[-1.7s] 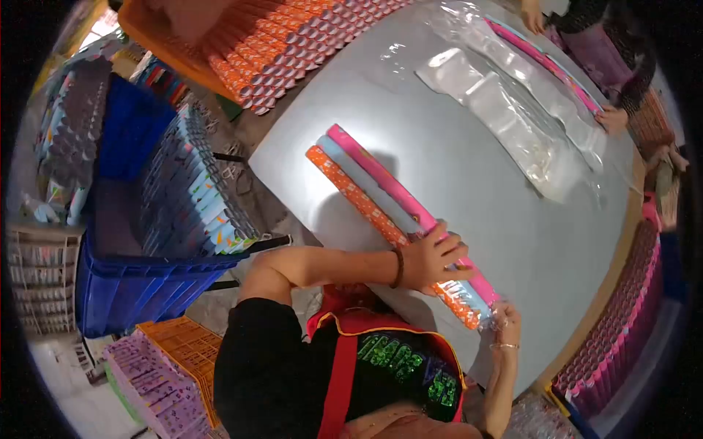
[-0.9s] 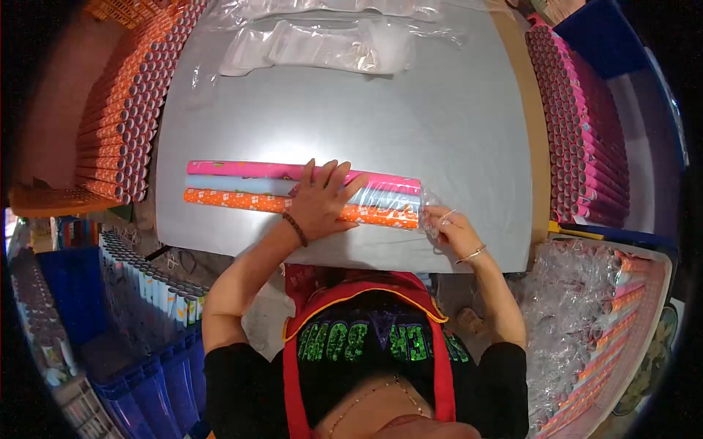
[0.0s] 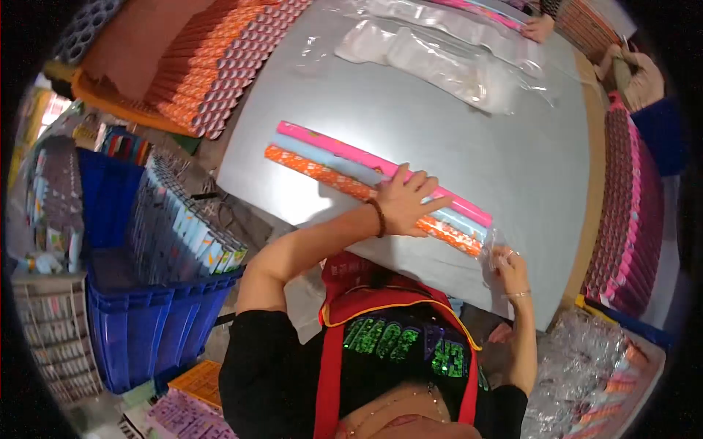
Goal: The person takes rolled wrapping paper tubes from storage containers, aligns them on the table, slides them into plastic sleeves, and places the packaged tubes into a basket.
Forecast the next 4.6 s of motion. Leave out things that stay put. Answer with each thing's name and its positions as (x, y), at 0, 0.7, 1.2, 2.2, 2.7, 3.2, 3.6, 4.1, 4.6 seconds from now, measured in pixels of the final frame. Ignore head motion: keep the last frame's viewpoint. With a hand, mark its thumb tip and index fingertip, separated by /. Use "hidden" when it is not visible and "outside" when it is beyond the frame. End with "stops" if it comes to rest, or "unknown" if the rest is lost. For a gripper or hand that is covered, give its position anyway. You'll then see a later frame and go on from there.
sleeved pack of three wrapping paper tubes: (379, 184) (372, 185) (382, 189) (405, 212) (433, 270) outside outside hidden hidden
left hand: (425, 233)/(449, 197) (425, 234)/(450, 200) (424, 234)/(451, 201) (425, 254)/(448, 226) (388, 223)/(408, 220) (535, 394)/(546, 393) outside (611, 413)/(616, 403) (635, 376)/(643, 363)
right hand: (495, 257)/(489, 253) (473, 254)/(474, 262) (513, 261)/(524, 243) (488, 238)/(493, 234) (471, 290)/(477, 286) outside outside (559, 414)/(555, 419) (607, 368)/(602, 371)

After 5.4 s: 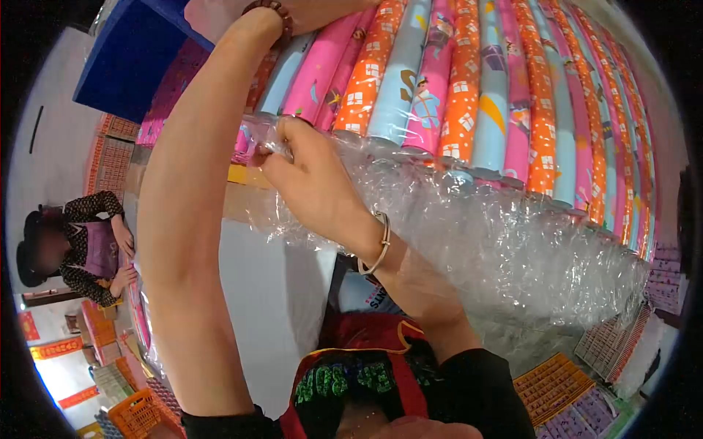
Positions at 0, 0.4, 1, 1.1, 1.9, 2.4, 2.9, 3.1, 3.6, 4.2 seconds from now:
sleeved pack of three wrapping paper tubes: (302, 55) (302, 58) (334, 45) (332, 37) (161, 173) stops
clear plastic sleeve: hidden hidden hidden hidden hidden hidden (185, 353) (184, 349) (201, 373) (208, 367)
left hand: outside outside (372, 7)/outside (368, 3)/outside (271, 361)/(269, 354) (219, 375)/(215, 369) (185, 345)/(182, 346) (182, 345)/(183, 346) (207, 377)/(208, 380) (190, 376)/(182, 381)
right hand: (269, 162)/(275, 154) (262, 171)/(266, 155) (261, 209)/(254, 159) (273, 190)/(269, 139) outside (159, 399)/(152, 395) (180, 317)/(171, 313) (183, 318)/(170, 309) (186, 339)/(184, 337) (225, 333)/(223, 333)

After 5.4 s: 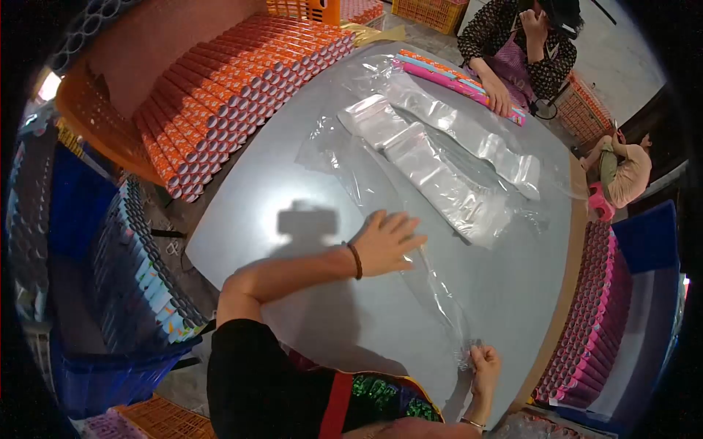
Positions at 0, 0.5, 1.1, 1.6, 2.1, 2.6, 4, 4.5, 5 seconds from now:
clear plastic sleeve: (401, 241) (363, 253) (325, 242) (314, 232) (315, 221) (327, 226) (349, 216) (372, 210) (356, 210)
left hand: (406, 260)/(419, 234) (359, 283)/(366, 255) (372, 324)/(367, 312) (367, 307)/(367, 299) (383, 309)/(413, 296) (393, 308)/(430, 288) (345, 240)/(344, 211) (433, 275)/(448, 259) (556, 376)/(563, 374)
right hand: (474, 347)/(474, 354) (458, 348)/(460, 354) (376, 306)/(369, 316) (401, 313)/(406, 305) (402, 316)/(416, 295) (420, 315)/(426, 297) (426, 324)/(432, 322) (448, 332)/(457, 318) (504, 352)/(507, 345)

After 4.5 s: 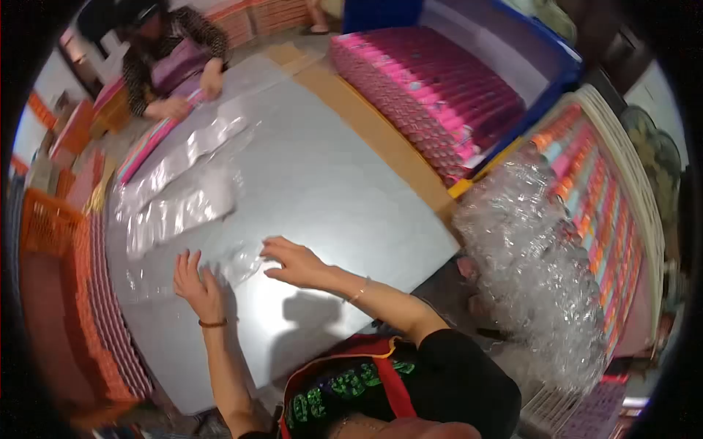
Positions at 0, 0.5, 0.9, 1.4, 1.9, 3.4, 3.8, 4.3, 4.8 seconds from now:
clear plastic sleeve: (192, 272) (189, 287) stops
pink wrapping paper tube: hidden hidden hidden (492, 123) (488, 127) (241, 331) (235, 326) (228, 322) (229, 326)
left hand: (206, 268)/(197, 253) (422, 157)/(427, 146) (466, 134)/(461, 130) (470, 136)/(468, 127) (463, 149)/(453, 138) (232, 344)/(225, 335) (220, 340)/(217, 338) (214, 336)/(211, 330) (217, 362)/(209, 356)
right hand: (271, 272)/(267, 257) (349, 213)/(349, 206) (341, 233)/(333, 231) (343, 234)/(337, 231) (362, 210)/(357, 202) (278, 317)/(251, 311) (265, 310)/(246, 307) (259, 301)/(240, 303) (258, 300)/(241, 300)

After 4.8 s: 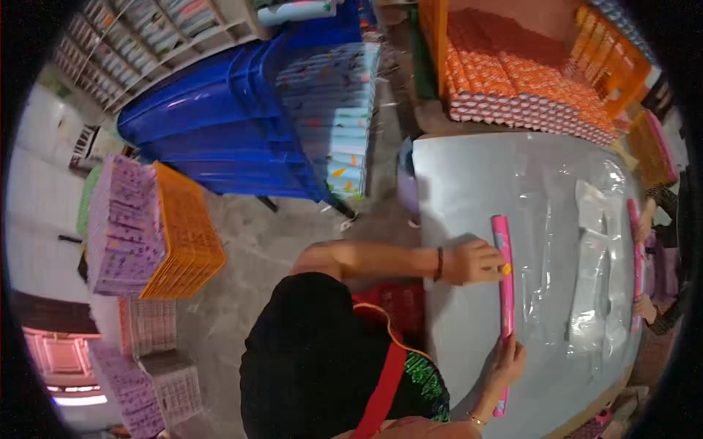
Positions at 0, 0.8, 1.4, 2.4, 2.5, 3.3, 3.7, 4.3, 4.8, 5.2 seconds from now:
light blue wrapping paper tube: hidden hidden hidden hidden hidden (330, 143) (368, 143) (474, 294) (491, 305) (496, 306)
left hand: (483, 275)/(494, 274) (440, 181)/(449, 177) (346, 189)/(347, 180) (368, 174)/(369, 168) (377, 157)/(381, 148) (386, 158)/(395, 146) (432, 175)/(440, 169) (467, 399)/(472, 396) (471, 413)/(476, 410) (470, 411)/(476, 412)

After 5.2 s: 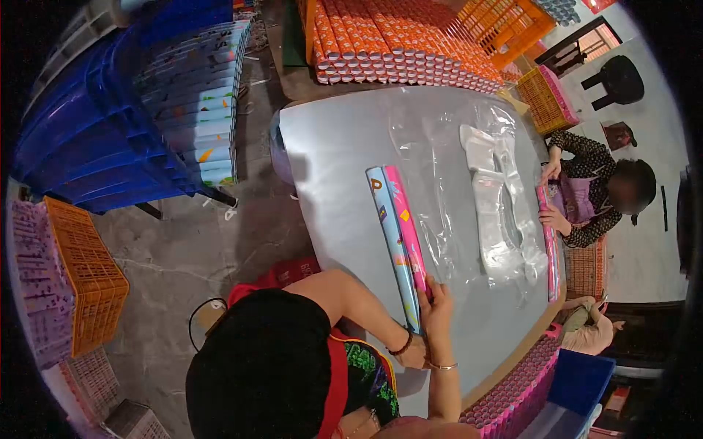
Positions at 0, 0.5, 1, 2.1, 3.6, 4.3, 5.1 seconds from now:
left hand: (413, 364)/(419, 363) (414, 365)/(423, 363) (404, 360)/(410, 358) (390, 254)/(405, 250) (394, 250)/(405, 247) (378, 215)/(398, 212) (394, 128)/(406, 125)
right hand: (421, 290)/(427, 278) (417, 291)/(427, 277) (412, 295)/(426, 279) (413, 296)/(428, 279) (404, 255)/(418, 238) (402, 260)/(419, 241) (398, 264)/(409, 239)

